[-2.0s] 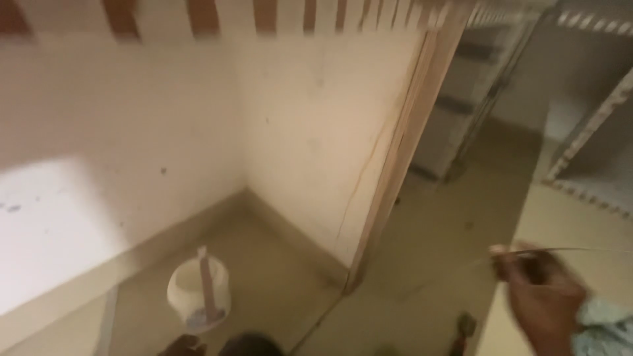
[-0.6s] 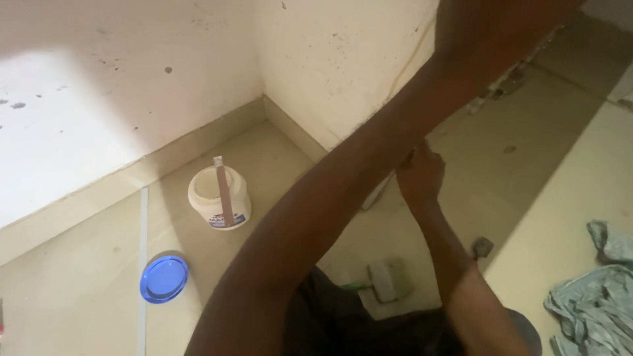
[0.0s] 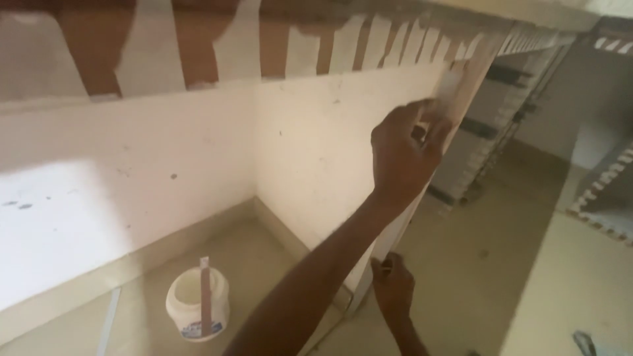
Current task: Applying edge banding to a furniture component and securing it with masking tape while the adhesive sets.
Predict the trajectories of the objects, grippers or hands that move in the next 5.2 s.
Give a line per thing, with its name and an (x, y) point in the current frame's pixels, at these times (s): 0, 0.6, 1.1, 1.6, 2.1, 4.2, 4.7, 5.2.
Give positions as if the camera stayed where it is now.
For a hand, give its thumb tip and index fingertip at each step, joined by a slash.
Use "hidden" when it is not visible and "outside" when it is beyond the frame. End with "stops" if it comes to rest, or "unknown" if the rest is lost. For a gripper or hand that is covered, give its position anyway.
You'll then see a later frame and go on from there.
long grey edge banding strip: (408, 213) (404, 206) (402, 200) (392, 203) (394, 206) hidden hidden hidden
left hand: (446, 121)/(435, 100) (452, 101)/(453, 79) (457, 87)/(457, 66) (427, 123)/(426, 113) (418, 217)/(413, 204) outside unknown
right hand: (373, 262)/(385, 260) (375, 262)/(383, 258) (373, 266)/(381, 263) (370, 285)/(374, 280) (364, 354)/(367, 343) unknown

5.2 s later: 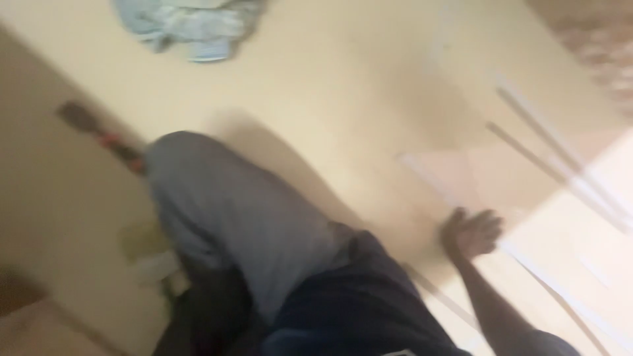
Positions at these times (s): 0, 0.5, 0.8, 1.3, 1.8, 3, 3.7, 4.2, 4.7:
masking tape roll with yellow core: hidden hidden (160, 113) (130, 79) (36, 142) outside outside outside outside
left hand: (120, 336)/(108, 330) (155, 263)/(141, 248) (162, 248)/(136, 241) (158, 240)/(136, 241) (77, 293)/(27, 311) unknown
right hand: (461, 209)/(493, 212) (281, 143)/(278, 106) (233, 99)/(221, 62) (159, 104)/(131, 76) (57, 150)/(61, 152) outside (87, 223)/(53, 229) unknown

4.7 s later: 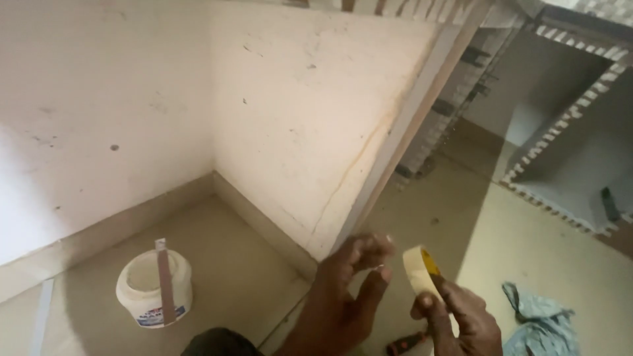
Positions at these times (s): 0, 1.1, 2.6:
masking tape roll with yellow core: (427, 282) (488, 88) (483, 48)
left hand: (389, 273)/(385, 255) (429, 49)/(429, 54) (435, 35)/(444, 33)
right hand: (423, 331)/(420, 309) (470, 84)/(498, 98) (456, 37)/(480, 49)

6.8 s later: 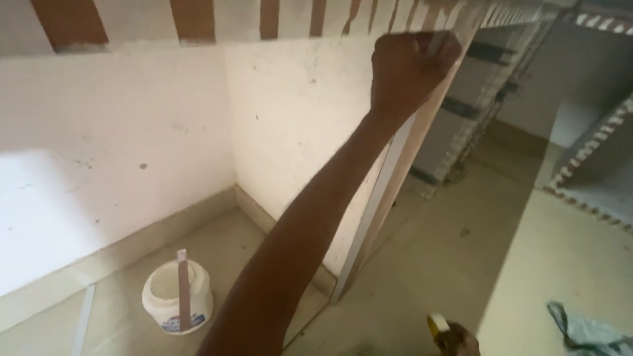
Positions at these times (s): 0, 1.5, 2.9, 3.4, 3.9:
masking tape roll with yellow core: (440, 331) (399, 235) (396, 209) stops
left hand: (448, 35)/(427, 68) (362, 209)/(362, 210) (367, 199)/(369, 192) (380, 204)/(373, 192) (378, 209)/(371, 192)
right hand: (444, 341)/(443, 332) (385, 227)/(406, 245) (381, 198)/(397, 213) (382, 204)/(394, 212) (387, 201)/(398, 200)

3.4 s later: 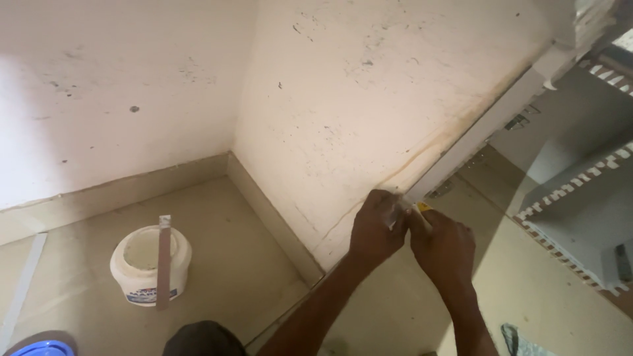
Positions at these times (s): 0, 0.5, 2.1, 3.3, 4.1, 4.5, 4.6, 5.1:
masking tape roll with yellow core: (422, 217) (426, 216) hidden hidden (431, 309) (443, 231) (436, 212) (431, 200)
left hand: (407, 211)/(401, 196) (403, 215)/(398, 195) (417, 203)/(397, 199) (382, 180)/(371, 182) (422, 304)/(418, 302) (404, 202)/(403, 209) (396, 181)/(397, 187) (398, 171)/(392, 172)
right hand: (409, 211)/(417, 221) (415, 209)/(424, 209) (422, 201)/(425, 211) unknown

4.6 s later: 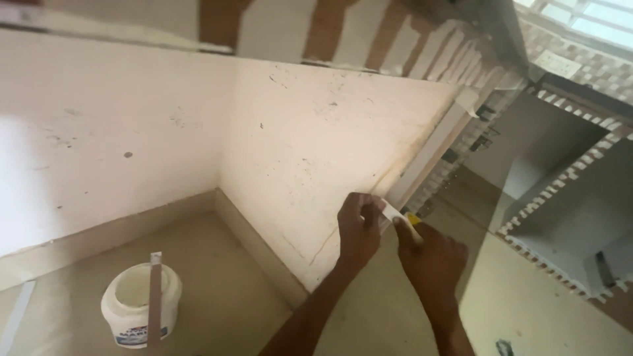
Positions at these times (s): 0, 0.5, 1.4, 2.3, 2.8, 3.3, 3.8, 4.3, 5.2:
masking tape roll with yellow core: (411, 227) (407, 217) (411, 214) (433, 288) (442, 317) (446, 348) outside (464, 341) (443, 292)
left hand: (374, 201)/(375, 207) (376, 193)/(371, 195) (391, 221)/(382, 205) (402, 212)/(384, 204) (405, 222)/(383, 196) (368, 187)/(365, 193) (415, 206)/(381, 185) (455, 351)/(458, 315) (425, 305)/(418, 281)
right hand: (397, 223)/(411, 228) (391, 209)/(406, 214) (404, 220)/(407, 224) (409, 210)/(416, 225) (445, 300)/(446, 319) unknown

